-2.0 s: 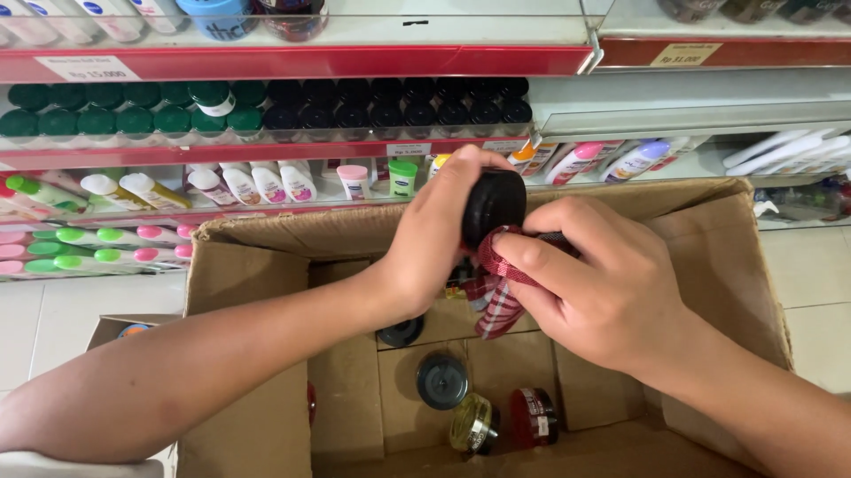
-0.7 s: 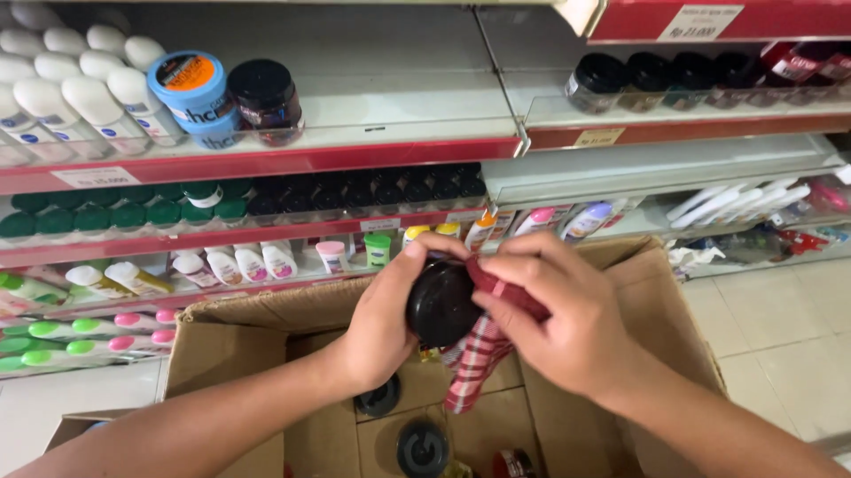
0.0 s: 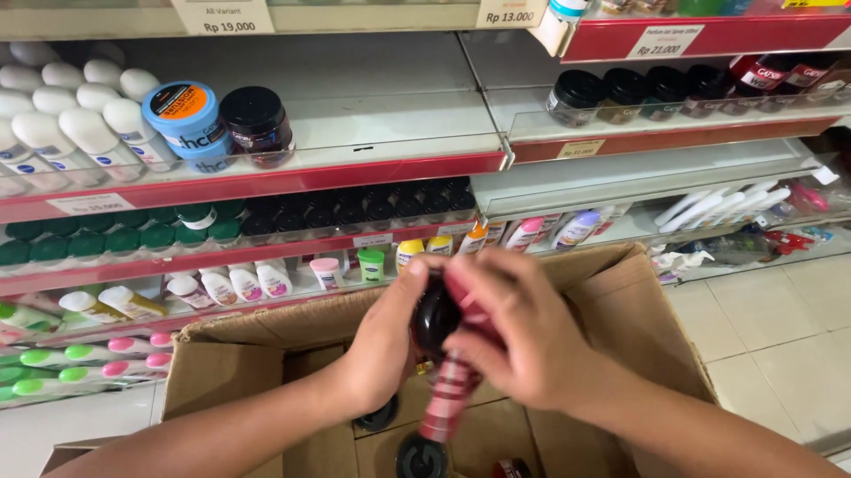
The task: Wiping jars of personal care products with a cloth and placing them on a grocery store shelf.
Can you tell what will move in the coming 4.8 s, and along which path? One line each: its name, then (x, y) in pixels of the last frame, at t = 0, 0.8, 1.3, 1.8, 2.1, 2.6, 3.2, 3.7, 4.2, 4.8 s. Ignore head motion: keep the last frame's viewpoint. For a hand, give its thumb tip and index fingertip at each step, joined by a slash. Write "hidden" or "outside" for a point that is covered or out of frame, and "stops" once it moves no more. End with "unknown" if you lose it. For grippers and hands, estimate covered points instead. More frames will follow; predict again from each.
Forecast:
red plaid cloth: (459, 358) (474, 352) (437, 358) (467, 366) (465, 360) (476, 361) (479, 345) (453, 339) (473, 344) (471, 346)
left hand: (413, 262)/(460, 272) (408, 257)/(451, 269) (412, 261)/(453, 276) (413, 257)/(459, 270) (410, 258)/(457, 277) (419, 262)/(461, 276) (398, 239)/(455, 287) (412, 262)/(461, 276) (431, 275)/(465, 277) (436, 264)/(464, 283)
right hand: (458, 327)/(471, 254) (456, 318)/(443, 289) (442, 367)/(411, 358) (466, 335)/(452, 310) (450, 349)/(440, 332) (457, 337)/(443, 308) (459, 345)/(446, 329) (449, 346)/(436, 327) (470, 311)/(458, 279) (463, 355)/(463, 326)

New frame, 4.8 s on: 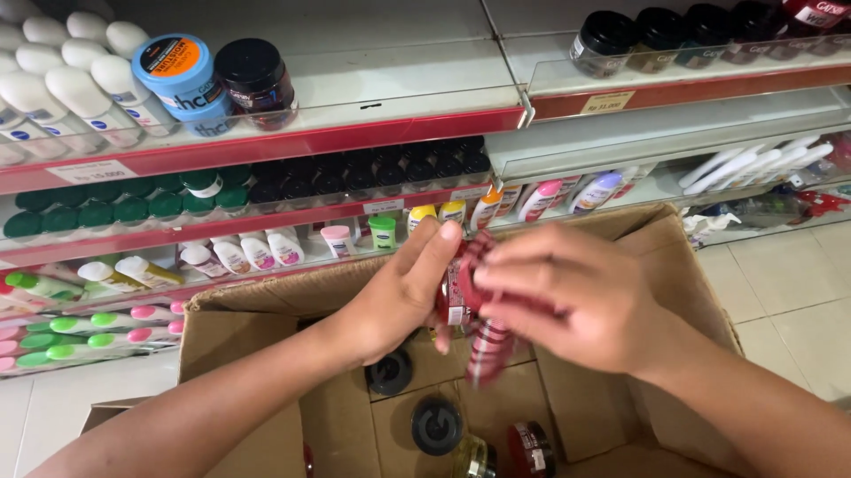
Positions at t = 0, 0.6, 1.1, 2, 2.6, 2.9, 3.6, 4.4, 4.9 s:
red pomade jar with black lid: (456, 289) (448, 279) (458, 264) (448, 243) (445, 251) (442, 259) (439, 233) (440, 243) (482, 244)
red plaid cloth: (489, 312) (470, 290) (485, 309) (477, 269) (480, 274) (494, 262) (480, 274) (481, 282) (526, 298)
left hand: (449, 225)/(479, 246) (438, 216)/(485, 270) (448, 226)/(488, 234) (440, 217)/(455, 219) (445, 222)/(464, 225) (440, 228)/(459, 222) (434, 215)/(451, 211) (423, 213)/(462, 221) (461, 245)/(493, 216)
right hand: (479, 322)/(480, 292) (464, 340)/(454, 324) (479, 316)/(477, 285) (467, 309)/(460, 293) (472, 306)/(460, 263) (469, 289)/(453, 245) (465, 277)/(443, 240) (459, 292)/(437, 252) (530, 209)/(499, 186)

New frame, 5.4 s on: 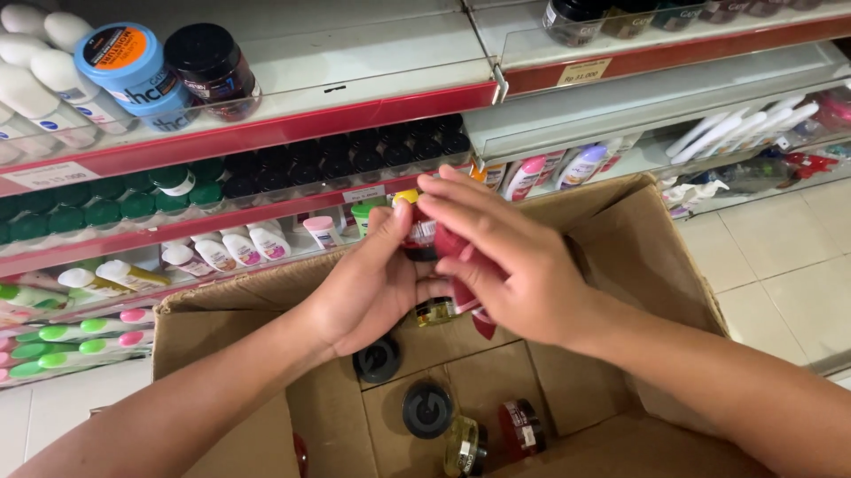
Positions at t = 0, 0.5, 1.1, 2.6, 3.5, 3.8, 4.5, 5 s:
red pomade jar with black lid: (425, 232) (426, 224) (420, 223) (429, 235) (419, 240) (415, 257) (423, 275) (407, 271)
red plaid cloth: (465, 272) (468, 279) (464, 277) (471, 298) (490, 244) (504, 275) (456, 310) (473, 337)
left hand: (397, 203)/(433, 216) (381, 191)/(436, 174) (429, 246)/(415, 165) (431, 257)/(423, 182) (377, 195)/(437, 179) (390, 203)/(444, 217) (397, 219)/(445, 232) (420, 254)/(436, 226)
right hand: (434, 269)/(423, 198) (463, 228)/(442, 170) (460, 253)/(427, 202) (472, 256)/(455, 195) (458, 287)/(430, 273) (483, 308)/(503, 230) (440, 312)/(428, 284) (463, 282)/(463, 255)

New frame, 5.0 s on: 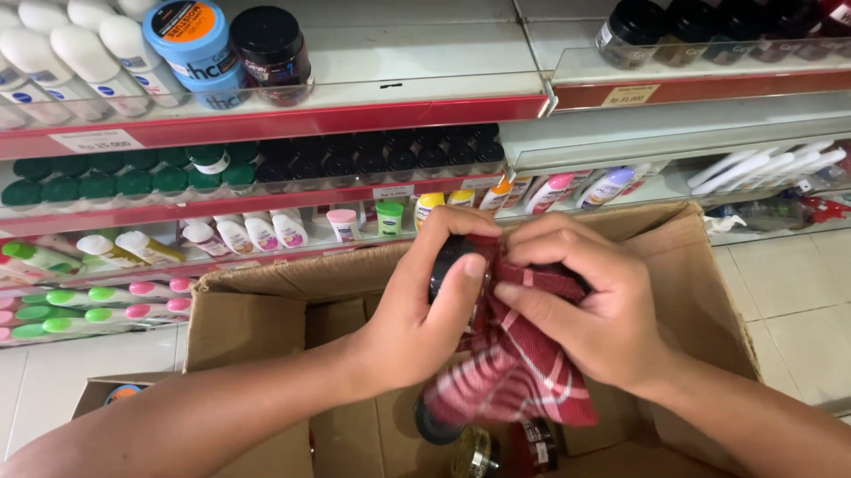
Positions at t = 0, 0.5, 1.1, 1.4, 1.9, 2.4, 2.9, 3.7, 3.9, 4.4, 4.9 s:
red pomade jar with black lid: (460, 276) (474, 279) (474, 280) (476, 288) (462, 284) (475, 291) (460, 251) (466, 265) (456, 262) (481, 279) (485, 274)
red plaid cloth: (516, 348) (525, 314) (493, 325) (506, 311) (499, 306) (510, 321) (520, 262) (500, 293) (489, 289) (459, 374) (549, 382)
left hand: (476, 260)/(492, 233) (460, 228)/(492, 239) (465, 231)/(501, 251) (477, 250)/(496, 250) (465, 236)/(490, 232) (477, 242)/(500, 254) (426, 185)/(492, 246) (507, 300)/(505, 212) (485, 271)/(484, 210) (504, 374)/(516, 272) (486, 338)/(535, 293)
right hand: (507, 291)/(513, 265) (500, 287)/(504, 256) (480, 340)/(482, 318) (499, 262)/(519, 241) (470, 327)/(463, 312) (495, 258)/(493, 237) (477, 327)/(459, 311) (508, 275)/(500, 238) (491, 280)/(497, 213) (502, 269)/(477, 253) (511, 252)/(488, 260)

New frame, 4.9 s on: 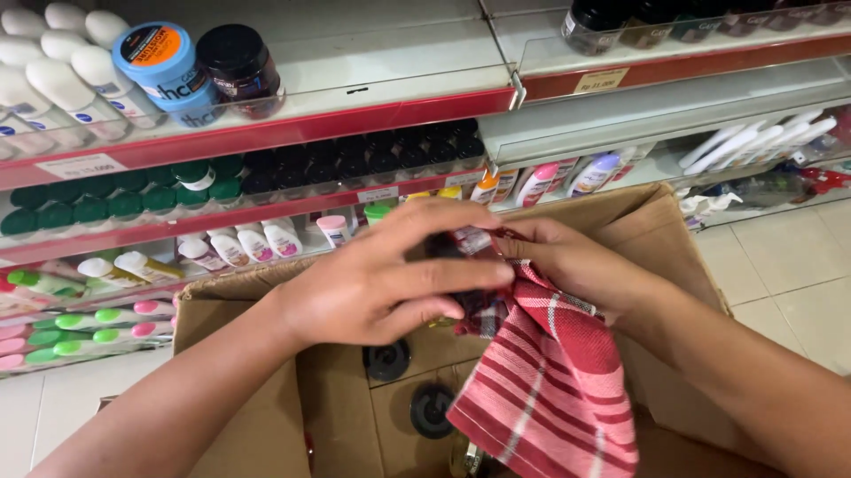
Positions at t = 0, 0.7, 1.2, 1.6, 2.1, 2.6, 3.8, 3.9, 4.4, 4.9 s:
red pomade jar with black lid: (463, 263) (455, 256) (439, 258) (399, 177) (422, 188) (414, 132) (272, 48) (268, 48) (282, 82) (285, 92)
red plaid cloth: (548, 372) (509, 261) (470, 291) (569, 340) (529, 336) stops
left hand: (461, 324)/(502, 277) (435, 211)/(474, 210) (425, 206)/(458, 219) (348, 135)/(404, 134) (454, 247)/(399, 144) (400, 163)/(377, 81) (267, 115)/(248, 43) (271, 118)/(248, 47) (293, 139)/(270, 79) (280, 184)/(268, 131)
right hand: (492, 241)/(471, 251) (471, 247)/(487, 217) (441, 289)/(447, 272) (498, 290)/(508, 284) (497, 243)/(454, 191) (467, 162)/(449, 97) (319, 59)/(300, 5) (311, 57)/outside (323, 71)/(298, 55) (330, 78)/(294, 66)

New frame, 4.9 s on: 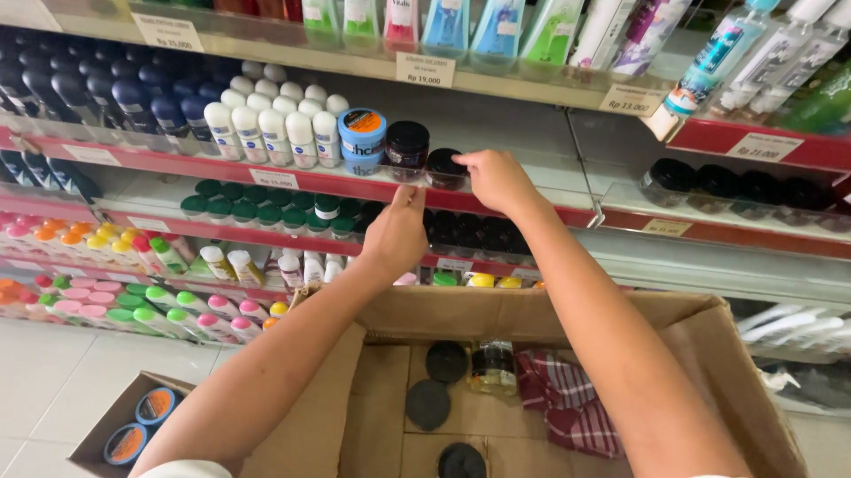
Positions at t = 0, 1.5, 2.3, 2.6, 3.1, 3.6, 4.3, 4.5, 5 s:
red pomade jar with black lid: (445, 169) (440, 187) stops
red pomade jar with black lid: outside outside outside outside (559, 457) (549, 343) (530, 329) (530, 328) (513, 292)
left hand: (415, 225)/(420, 189) (468, 250)/(466, 251) outside outside (551, 461)/(579, 425) (545, 301)/(573, 307) (532, 278)/(564, 298) (533, 277)/(564, 299) (505, 244)/(538, 265)
right hand: (473, 167)/(451, 155) (470, 231)/(464, 210) outside outside (585, 475)/(606, 462) (572, 345)/(548, 324) (560, 316)/(543, 323) (561, 315)/(542, 321) (554, 408)/(554, 377)

